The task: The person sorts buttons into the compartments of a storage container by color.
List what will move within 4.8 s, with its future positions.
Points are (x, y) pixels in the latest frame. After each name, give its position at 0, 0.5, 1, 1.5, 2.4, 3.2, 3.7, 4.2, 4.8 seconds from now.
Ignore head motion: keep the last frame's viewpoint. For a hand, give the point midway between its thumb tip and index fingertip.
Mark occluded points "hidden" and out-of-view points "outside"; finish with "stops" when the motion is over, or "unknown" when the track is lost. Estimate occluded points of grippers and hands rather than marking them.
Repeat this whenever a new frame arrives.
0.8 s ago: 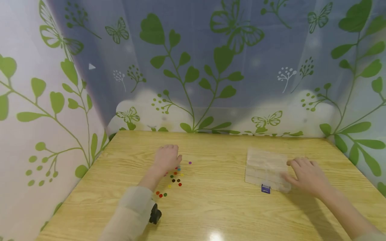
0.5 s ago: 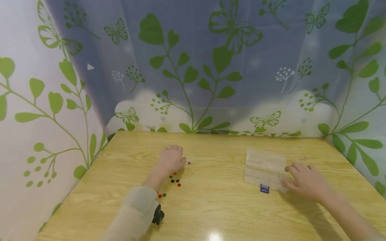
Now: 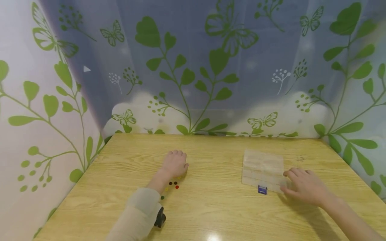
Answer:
left hand: (187, 158) (188, 161) (188, 163) (187, 164) (189, 163) (201, 165) (202, 165) (202, 164) (209, 160)

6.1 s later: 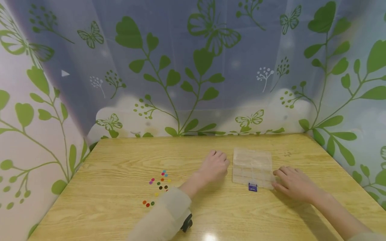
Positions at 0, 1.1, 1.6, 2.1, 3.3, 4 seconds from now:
left hand: (222, 164) (249, 169) (255, 172) (260, 175) (258, 173) (244, 164)

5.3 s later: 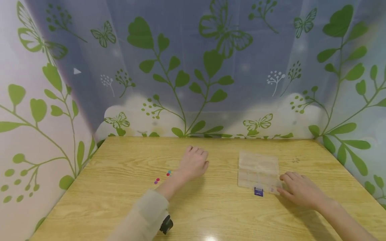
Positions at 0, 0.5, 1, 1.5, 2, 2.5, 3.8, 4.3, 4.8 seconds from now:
left hand: (206, 158) (193, 160) (179, 164) (166, 169) (157, 172) (156, 177) (157, 178) (164, 172) (176, 168)

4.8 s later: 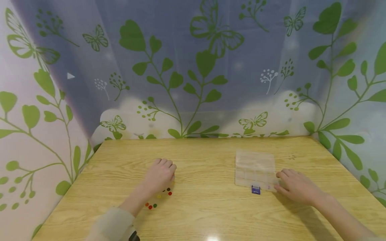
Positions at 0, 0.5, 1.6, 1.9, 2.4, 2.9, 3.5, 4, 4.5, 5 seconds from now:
left hand: (173, 169) (183, 167) (206, 168) (214, 169) (227, 172) (238, 172) (249, 172) (258, 173) (265, 175) (270, 181)

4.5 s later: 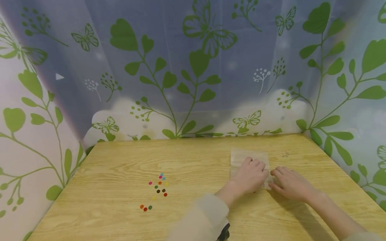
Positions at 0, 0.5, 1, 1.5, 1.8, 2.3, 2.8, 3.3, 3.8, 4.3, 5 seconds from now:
left hand: (260, 173) (264, 179) (262, 174) (253, 167) (246, 164) (237, 160) (220, 156) (204, 155) (191, 154) (177, 156) (165, 163)

